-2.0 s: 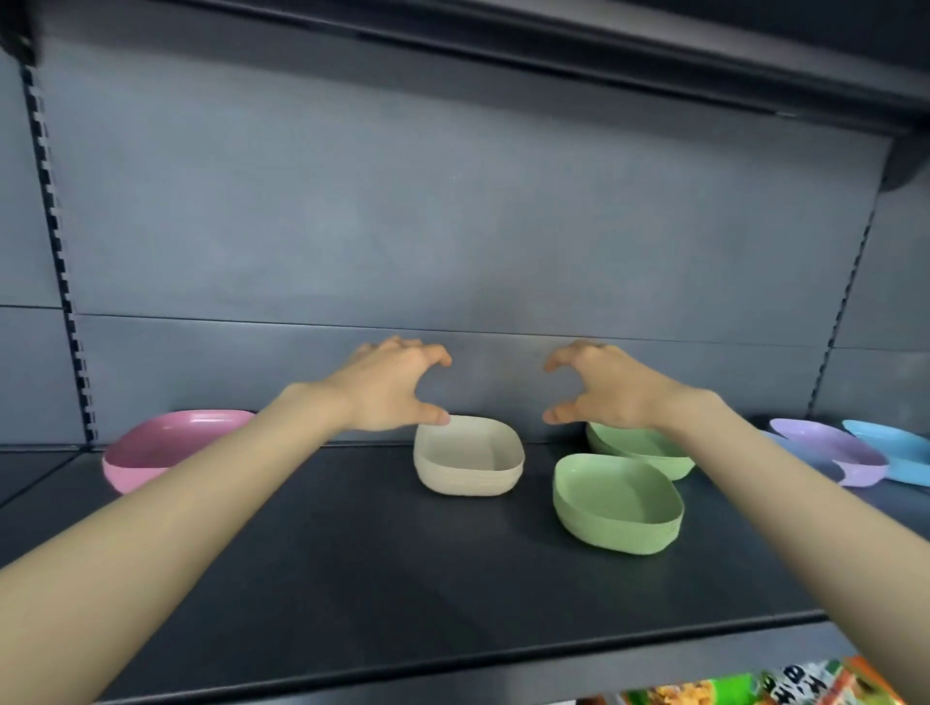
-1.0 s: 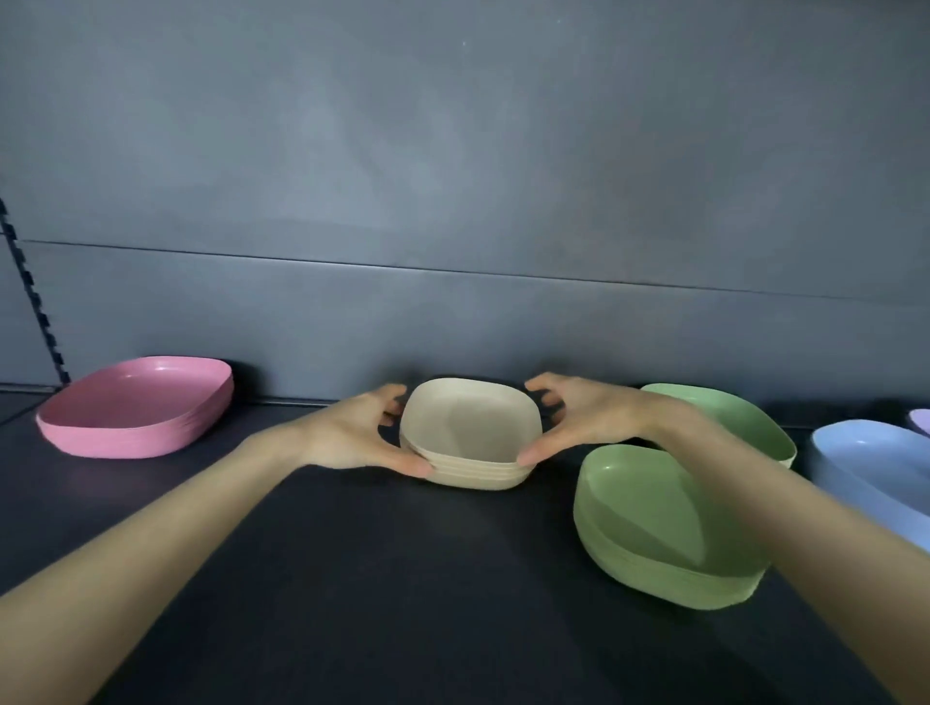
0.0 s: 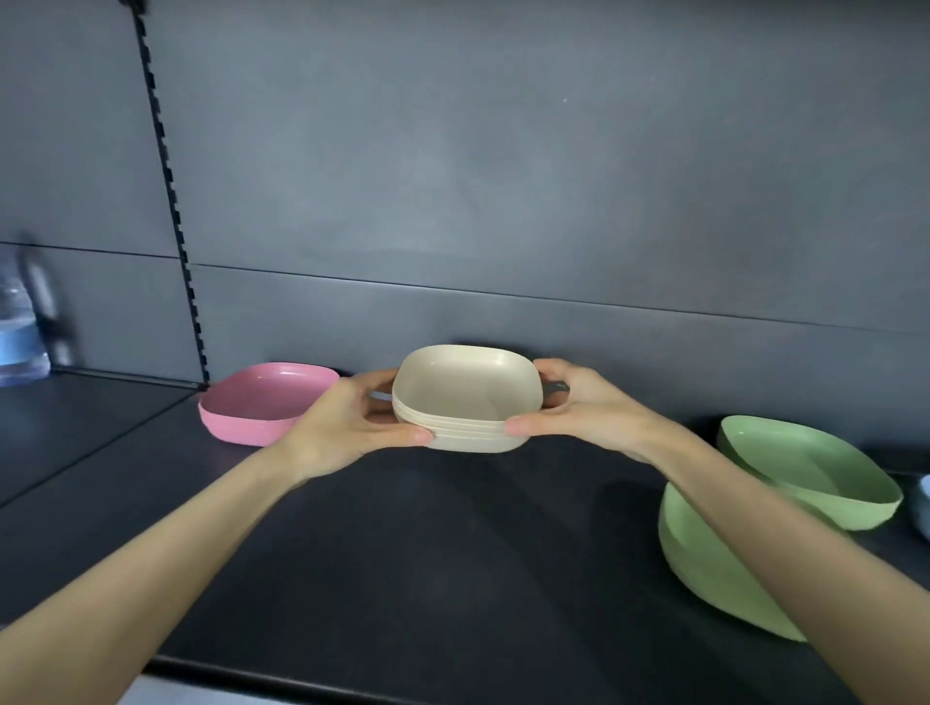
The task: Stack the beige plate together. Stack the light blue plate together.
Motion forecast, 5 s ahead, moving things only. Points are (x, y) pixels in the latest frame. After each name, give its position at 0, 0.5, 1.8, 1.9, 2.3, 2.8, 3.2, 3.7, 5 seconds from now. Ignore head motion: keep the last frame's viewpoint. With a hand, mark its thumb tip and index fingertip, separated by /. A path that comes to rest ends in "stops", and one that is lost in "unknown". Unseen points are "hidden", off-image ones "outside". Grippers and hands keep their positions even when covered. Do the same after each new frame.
stack of beige plates: (468, 397) (373, 407) (400, 417) stops
stack of periwinkle blue plates: (923, 506) (923, 506) (923, 506) (923, 506) (923, 506) (923, 506) (923, 506) (923, 506) (867, 510)
left hand: (428, 437)/(434, 377) (323, 445)/(332, 393) (358, 439)/(346, 412) (355, 435)/(347, 407) (340, 418)/(347, 382) (506, 345)/(528, 271) (881, 464)/(877, 335) outside outside
right hand: (506, 431)/(508, 378) (386, 437)/(409, 393) (412, 450)/(423, 408) (410, 449)/(423, 408) (431, 431)/(467, 381) (623, 369)/(653, 294) outside outside outside

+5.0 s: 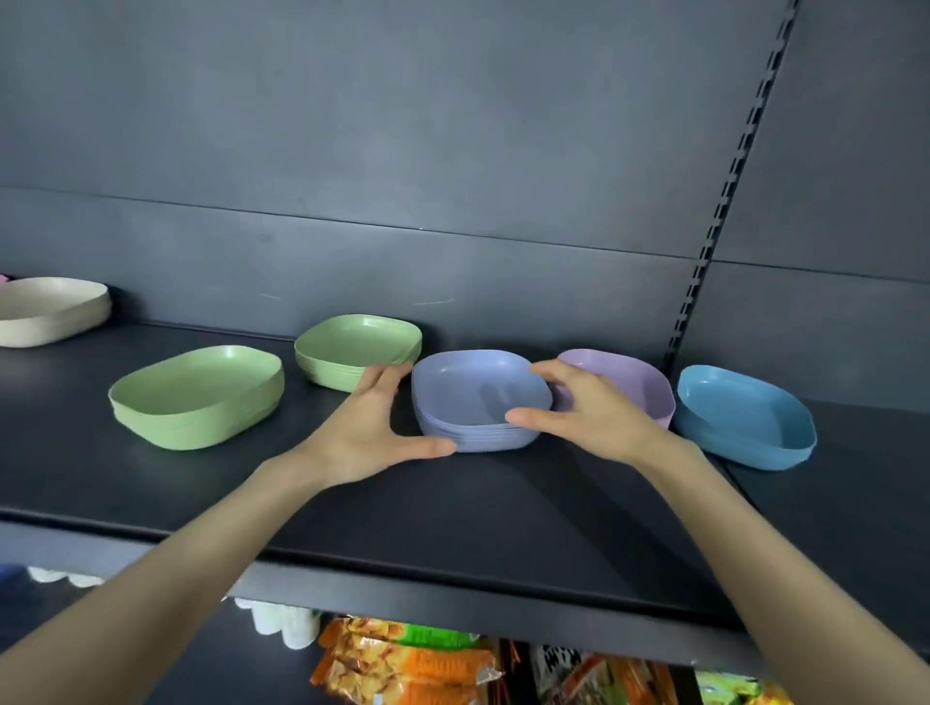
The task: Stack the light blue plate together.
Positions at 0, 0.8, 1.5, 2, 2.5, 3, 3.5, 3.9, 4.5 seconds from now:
stack of periwinkle blue plates: (481, 398) (480, 398) (421, 314) (191, 283) (141, 264) (147, 286) (161, 317) (163, 324) (161, 327)
left hand: (456, 452)/(425, 362) (464, 446)/(442, 382) (379, 366)/(359, 297) (68, 327)/(60, 252) outside/(27, 237) (41, 301)/(59, 265) (56, 331)/(76, 293) (48, 339)/(82, 318) (69, 333)/(97, 291)
right hand: (503, 414)/(521, 369) (505, 423)/(510, 383) (446, 344)/(460, 287) (142, 297)/(164, 248) (65, 279)/(89, 232) (60, 285)/(149, 281) (66, 315)/(157, 301) (71, 327)/(180, 312) (83, 338)/(183, 320)

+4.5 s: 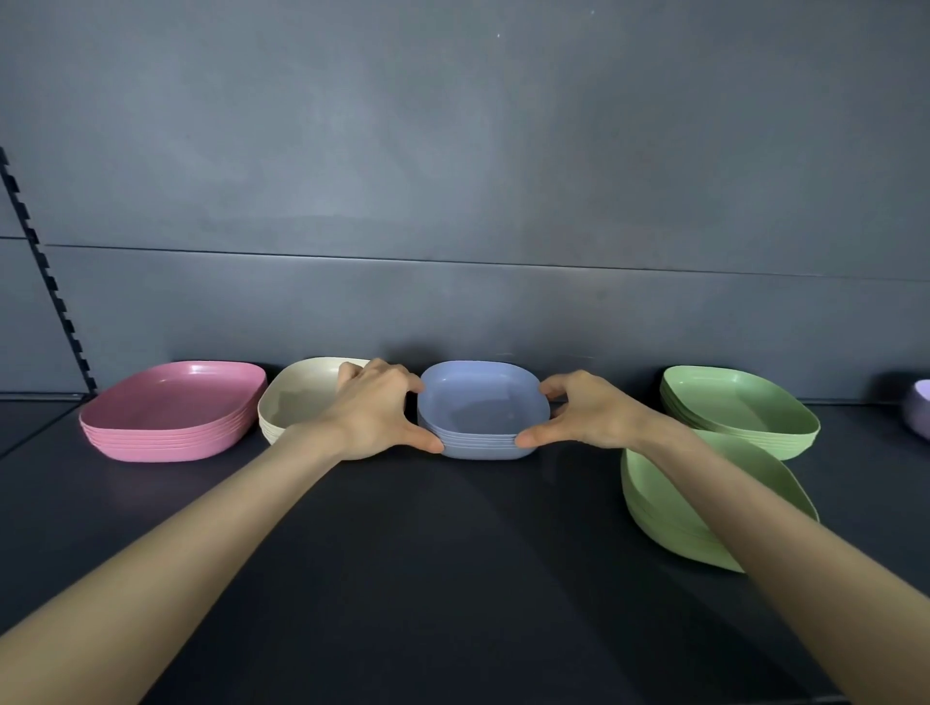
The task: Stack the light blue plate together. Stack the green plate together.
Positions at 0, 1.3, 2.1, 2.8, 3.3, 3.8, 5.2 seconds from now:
stack of green plates: (740, 408) (740, 408) (740, 408) (740, 408) (741, 413) (733, 412) (659, 404)
left hand: (448, 437)/(429, 377) outside outside (848, 443)/(777, 379) (785, 448)/(725, 380) (764, 440)/(678, 368) (691, 437)/(637, 417)
right hand: (511, 446)/(525, 400) outside outside (884, 420)/(840, 374) (851, 438)/(810, 392) (821, 441)/(784, 394) (713, 432)/(692, 384)

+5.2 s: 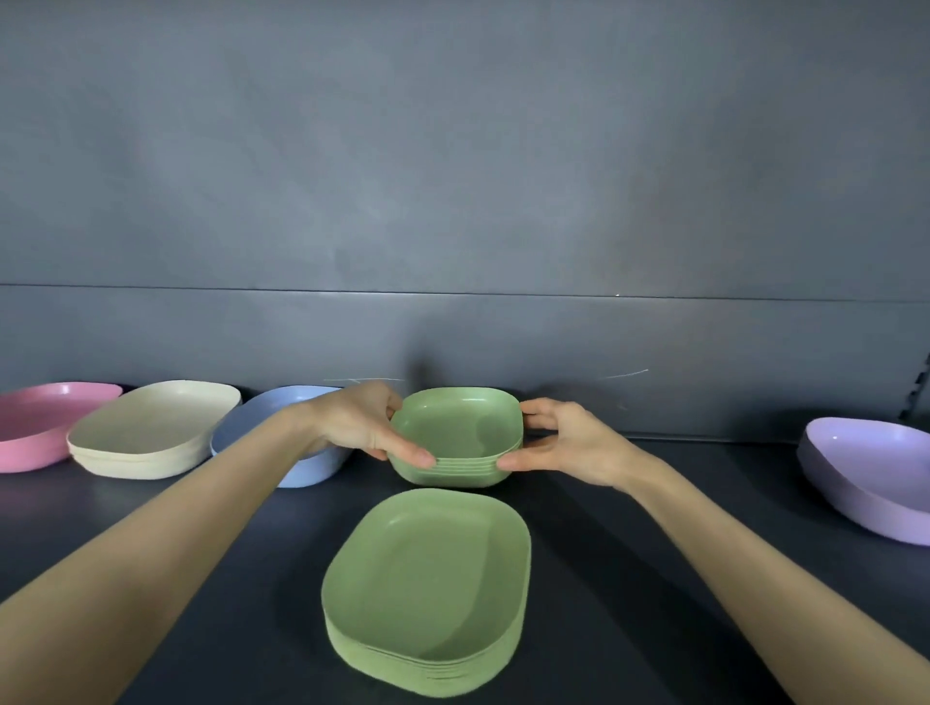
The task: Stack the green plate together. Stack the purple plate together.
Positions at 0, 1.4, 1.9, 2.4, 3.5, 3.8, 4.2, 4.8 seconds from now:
stack of green plates: (456, 435) (421, 439) stops
stack of light green plates: (427, 589) (427, 589) (433, 580) (544, 534) (570, 445) (565, 442) stops
left hand: (436, 472)/(426, 448) (390, 442)/(388, 405) (406, 571)/(372, 587) (490, 543)/(486, 526) (560, 459)/(545, 448) (548, 453)/(533, 447) (546, 454)/(526, 460) (600, 434)/(583, 419)
right hand: (501, 468)/(498, 415) (466, 434)/(481, 410) (487, 548)/(507, 542) (607, 522)/(602, 510) (609, 442)/(602, 422) (606, 443)/(596, 418) (603, 442)/(596, 417) (668, 439)/(668, 411)

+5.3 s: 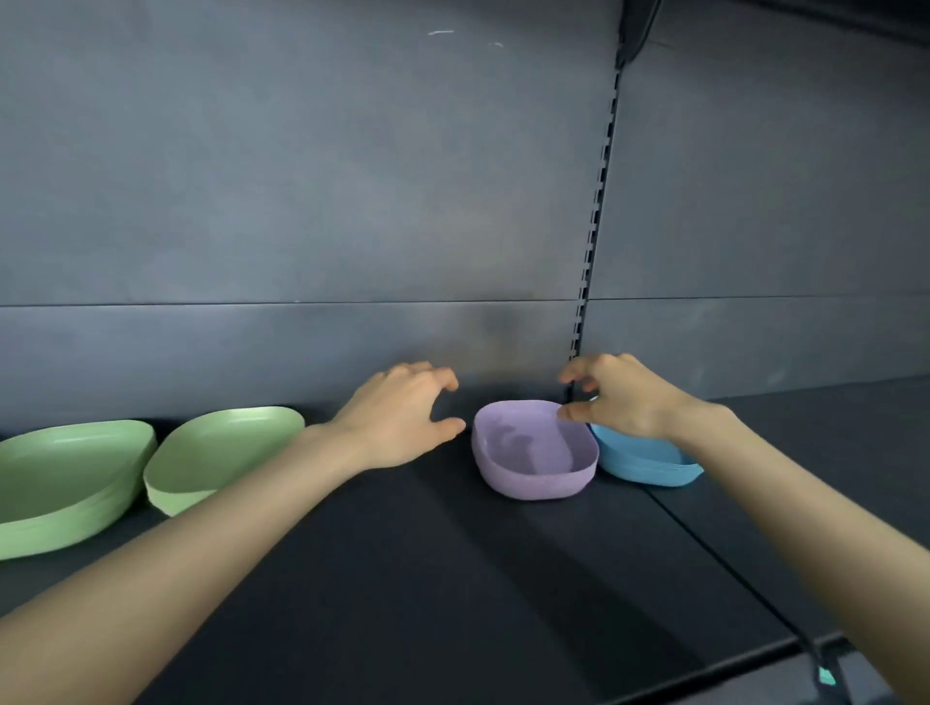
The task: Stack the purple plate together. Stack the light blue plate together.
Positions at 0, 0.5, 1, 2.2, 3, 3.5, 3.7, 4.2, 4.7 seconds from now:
stack of purple plates: (535, 448) (533, 447) (533, 448) (384, 456) (375, 442) stops
left hand: (469, 410)/(459, 373) (518, 446)/(483, 419) (542, 477)/(523, 429) (366, 492)/(343, 454) (349, 462)/(313, 471) (357, 439)/(340, 427) (394, 404)/(381, 381) (616, 358)/(599, 304) (690, 400)/(652, 351)
right hand: (557, 407)/(558, 372) (581, 421)/(569, 390) (554, 435)/(551, 418) (422, 446)/(418, 416) (413, 423)/(415, 407) (439, 415)/(443, 395) (487, 388)/(490, 357) (691, 342)/(680, 305) (742, 388)/(717, 353)

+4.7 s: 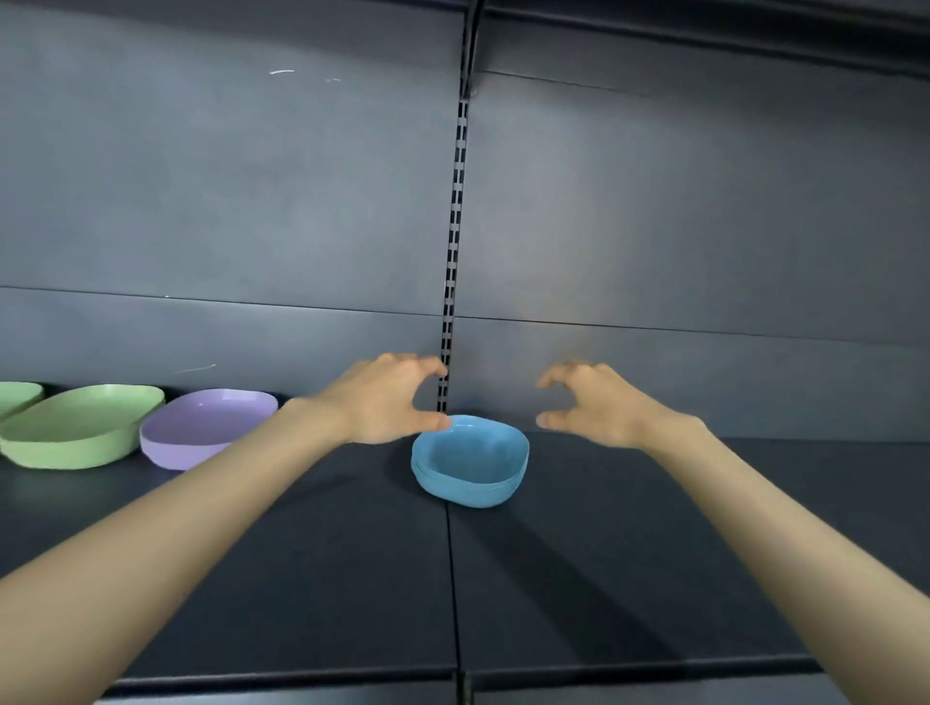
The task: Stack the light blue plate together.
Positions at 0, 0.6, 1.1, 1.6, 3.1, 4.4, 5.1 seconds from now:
stack of sky blue plates: (471, 459) (471, 459) (445, 442) (339, 426) (303, 436) (308, 429) (298, 429)
left hand: (454, 415)/(448, 366) (448, 461)/(429, 449) (408, 453)/(404, 439) (300, 436)/(291, 423) (246, 464)/(250, 414) (238, 446)/(224, 448) (196, 443)/(207, 418)
right hand: (536, 412)/(536, 376) (502, 449)/(511, 432) (478, 439)/(483, 422) (375, 421)/(382, 397) (287, 487)/(313, 423) (287, 459)/(303, 434) (268, 445)/(293, 415)

